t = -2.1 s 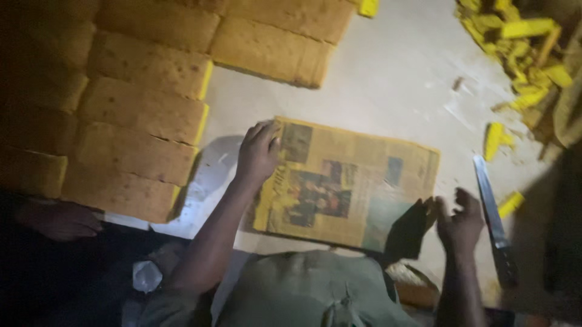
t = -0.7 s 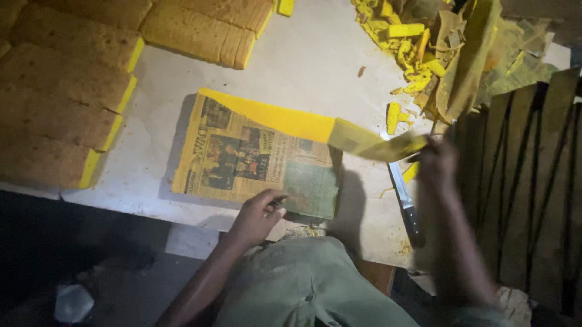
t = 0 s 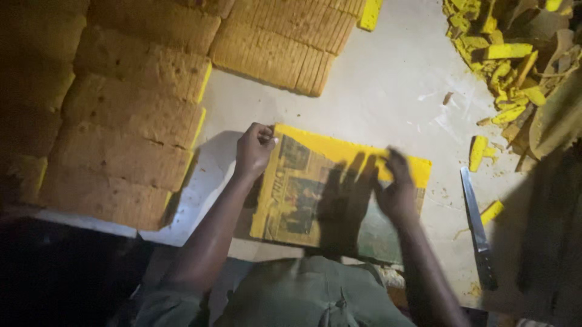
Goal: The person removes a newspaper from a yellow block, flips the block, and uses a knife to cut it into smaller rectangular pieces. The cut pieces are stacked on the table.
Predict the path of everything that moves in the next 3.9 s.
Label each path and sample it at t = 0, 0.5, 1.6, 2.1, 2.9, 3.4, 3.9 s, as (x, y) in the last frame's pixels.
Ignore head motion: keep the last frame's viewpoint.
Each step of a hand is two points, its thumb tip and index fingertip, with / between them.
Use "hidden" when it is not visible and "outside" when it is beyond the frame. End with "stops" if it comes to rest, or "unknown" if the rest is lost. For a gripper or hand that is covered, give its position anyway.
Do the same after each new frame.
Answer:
newspaper sheet: (329, 202) (322, 201) (326, 227) (323, 231) (337, 247) (245, 221) (196, 236)
left hand: (276, 140)/(268, 134) (273, 135)/(265, 134) (326, 249)/(325, 235) (316, 246)/(322, 230) (346, 259)/(353, 249) (195, 204)/(199, 208) (203, 217)/(203, 200)
right hand: (381, 170)/(389, 152) (351, 191)/(351, 179) (581, 156)/(573, 157) (412, 231)/(414, 229) (374, 284)/(377, 281) (346, 238)/(345, 236) (246, 273)/(255, 228)

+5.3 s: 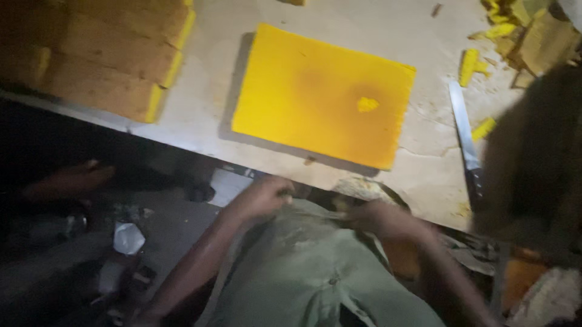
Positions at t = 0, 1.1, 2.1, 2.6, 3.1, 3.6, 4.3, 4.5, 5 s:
large yellow cake slab: (324, 97) (324, 97) (324, 97) (333, 106) (324, 108) (344, 115) (359, 106) stops
left hand: (287, 198)/(288, 188) (235, 134)/(225, 108) (228, 147)/(223, 132) (263, 100)/(259, 127) (280, 30)/(280, 21) (298, 107)/(296, 77) (290, 72)/(265, 54) (351, 54)/(354, 46) (290, 82)/(293, 65)
right hand: (364, 210)/(360, 203) (360, 204)/(361, 200) (474, 160)/(476, 156) (416, 151)/(416, 160) (276, 72)/(277, 59) (425, 132)/(429, 140) (445, 166)/(457, 165) (426, 142)/(444, 139) (339, 93)/(338, 92)

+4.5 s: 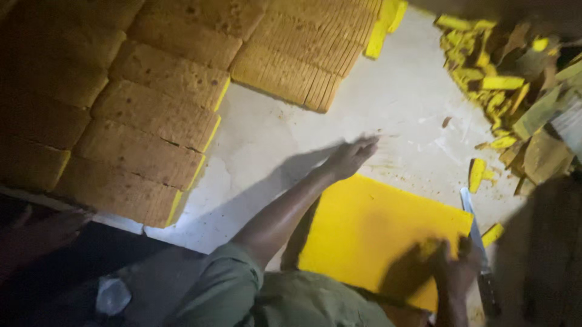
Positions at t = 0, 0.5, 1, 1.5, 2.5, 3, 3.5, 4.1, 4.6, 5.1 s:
large yellow cake slab: (384, 242) (384, 242) (372, 214) (370, 199) (388, 187) (388, 187) (388, 187) (388, 195) (407, 208) (411, 193)
long knife with black handle: (479, 250) (479, 250) (479, 250) (479, 250) (479, 250) (479, 250) (479, 250) (479, 250) (479, 250) (488, 241)
left hand: (365, 152)/(368, 140) (305, 179)/(307, 162) (309, 194)/(308, 167) (228, 194)/(250, 179) (266, 178)/(253, 160) (389, 279)/(393, 267) (275, 199)/(275, 183) (359, 162)/(364, 143) (340, 176)/(343, 147) (287, 211)/(278, 171)
right hand: (442, 242)/(459, 239) (352, 186)/(350, 182) (441, 234)/(451, 251) (428, 234)/(422, 229) (427, 295)/(426, 291) (384, 296)/(384, 285) (331, 221)/(332, 191) (447, 195)/(462, 187) (447, 210)/(464, 199) (459, 259)/(470, 254)

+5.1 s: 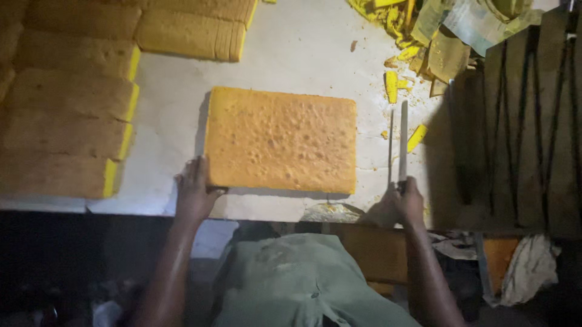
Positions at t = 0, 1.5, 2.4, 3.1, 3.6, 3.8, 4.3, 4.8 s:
long knife with black handle: (403, 162) (303, 109) (292, 208) (259, 98) (266, 99) (271, 116) (284, 191) (338, 110)
left hand: (225, 193)/(202, 158) (291, 186)/(290, 150) (281, 178)/(280, 140) (242, 195)/(247, 160) (252, 190)/(251, 151) (261, 184)/(252, 145) (263, 175)/(252, 133) (233, 193)/(231, 151)
right hand: (394, 188)/(403, 181) (293, 149)/(308, 141) (296, 234)/(307, 218) (265, 155)/(278, 140) (267, 144)/(280, 133) (271, 147)/(283, 139) (281, 217)/(289, 207) (326, 162)/(332, 157)

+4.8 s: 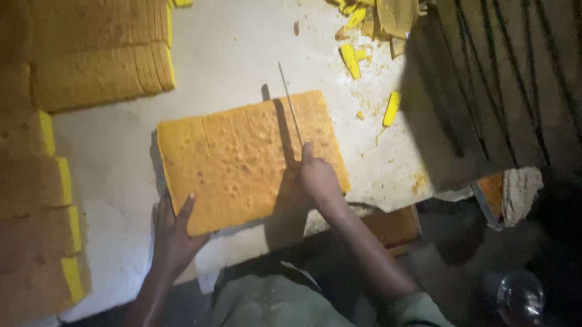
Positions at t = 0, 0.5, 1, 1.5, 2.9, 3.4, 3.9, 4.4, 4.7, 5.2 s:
long knife with black handle: (296, 120) (285, 123) (287, 127) (311, 198) (321, 160) (321, 188) (297, 194) (309, 229) (312, 193) (334, 210)
rectangular cake strip: hidden hidden hidden hidden (254, 191) (245, 194) (238, 218) (238, 218) (238, 218) (234, 213)
left hand: (215, 234)/(196, 191) (279, 213)/(272, 192) (285, 191)/(277, 156) (295, 201)/(278, 160) (216, 191)/(195, 175) (291, 212)/(278, 165) (290, 206)/(276, 173) (291, 204)/(277, 173) (300, 216)/(297, 193) (277, 194)/(271, 182)
right hand: (303, 165)/(308, 159) (285, 170)/(299, 156) (292, 167)/(299, 152) (319, 229)/(323, 215) (325, 202)/(322, 189) (331, 232)/(331, 219) (305, 241)/(313, 219) (325, 277)/(326, 253) (317, 243)/(323, 230) (337, 254)/(343, 238)

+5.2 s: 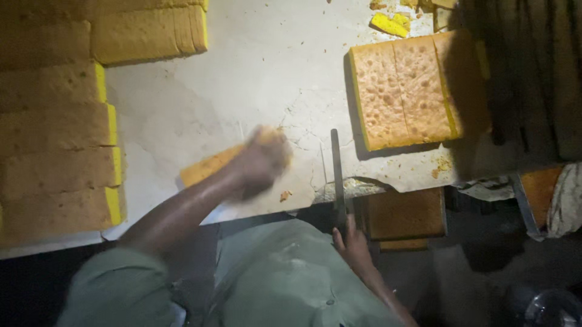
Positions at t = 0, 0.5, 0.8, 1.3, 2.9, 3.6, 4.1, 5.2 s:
long knife with black handle: (339, 186) (272, 131) (252, 86) (263, 132) (337, 125) (319, 151) (302, 154) (309, 191)
rectangular cake strip: (235, 165) (230, 147) (219, 136) (219, 136) (202, 102) (247, 168) stops
thin cake crust trimming: hidden hidden hidden (258, 108) (310, 95) (328, 28) stops
left hand: (281, 157)/(278, 146) (258, 118)/(255, 91) (256, 114)/(252, 88) (252, 133)/(245, 100) (229, 123)/(210, 88) (274, 188)/(276, 142) (294, 163)/(287, 140) (292, 160)/(282, 131)
right hand: (335, 230)/(344, 215) (274, 170)/(281, 164) (245, 132)/(260, 124) (267, 181)/(272, 168) (372, 154)/(373, 154) (324, 195)/(329, 190) (310, 196)/(315, 188) (305, 244)/(319, 217)

